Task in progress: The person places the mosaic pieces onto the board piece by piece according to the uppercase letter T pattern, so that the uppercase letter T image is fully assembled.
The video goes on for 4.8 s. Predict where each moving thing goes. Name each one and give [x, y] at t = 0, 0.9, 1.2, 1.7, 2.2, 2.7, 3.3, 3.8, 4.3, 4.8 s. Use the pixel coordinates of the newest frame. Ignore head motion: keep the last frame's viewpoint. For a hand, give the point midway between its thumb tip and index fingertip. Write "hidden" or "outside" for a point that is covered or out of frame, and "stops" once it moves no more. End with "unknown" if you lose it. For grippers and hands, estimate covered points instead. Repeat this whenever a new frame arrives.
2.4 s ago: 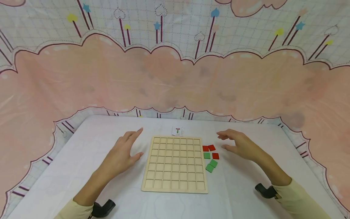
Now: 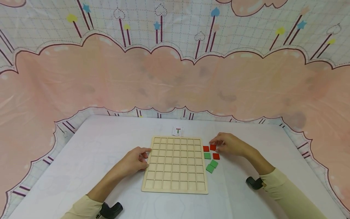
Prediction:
red square tile: [213, 147] [213, 147] [213, 147] [213, 147] [213, 146] [210, 144] [203, 142] [197, 141] [190, 141] [183, 142]
right hand: [209, 147] [208, 148] [208, 148] [210, 149] [210, 148] [207, 146] [200, 143] [193, 143] [186, 142] [178, 143]

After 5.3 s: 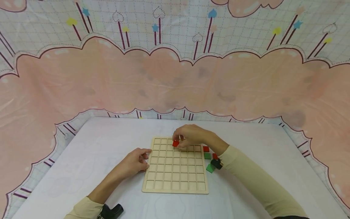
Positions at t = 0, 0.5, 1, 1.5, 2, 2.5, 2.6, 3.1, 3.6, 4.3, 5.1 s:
right hand: [172, 145] [168, 147] [166, 148] [167, 148] [172, 146] [179, 147] [181, 147] [190, 148] [195, 149] [201, 148] [203, 149]

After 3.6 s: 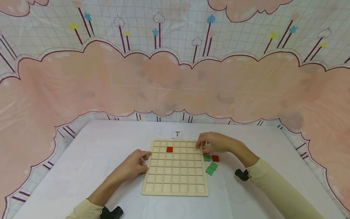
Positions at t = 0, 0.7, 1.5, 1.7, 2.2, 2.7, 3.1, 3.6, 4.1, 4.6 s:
right hand: [195, 151] [200, 150] [203, 151] [203, 151] [204, 152] [204, 152] [205, 152] [204, 151] [202, 151] [198, 150]

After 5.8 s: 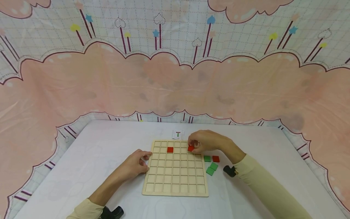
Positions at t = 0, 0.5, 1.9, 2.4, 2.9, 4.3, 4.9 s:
red square tile: [191, 148] [184, 149] [177, 150] stops
right hand: [186, 150] [180, 150] [173, 150] [181, 146] [191, 148] [209, 154] [213, 157]

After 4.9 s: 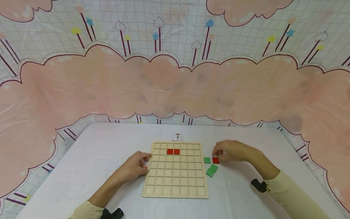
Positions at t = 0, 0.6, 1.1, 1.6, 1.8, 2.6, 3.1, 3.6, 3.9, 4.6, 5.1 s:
red square tile: [215, 161] [216, 161] [216, 161] [215, 161] [215, 160] [214, 158] [210, 155] [204, 153] [201, 152] [194, 152] [189, 152]
right hand: [213, 159] [213, 160] [213, 161] [212, 161] [212, 161] [211, 159] [206, 156] [201, 154] [198, 154] [190, 154] [185, 153]

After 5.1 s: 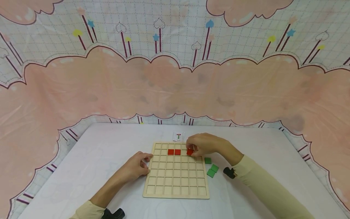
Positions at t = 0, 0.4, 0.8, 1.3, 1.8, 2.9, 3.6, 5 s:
right hand: [186, 154] [182, 154] [180, 153] [181, 153] [186, 153] [201, 157] [205, 161] [205, 162]

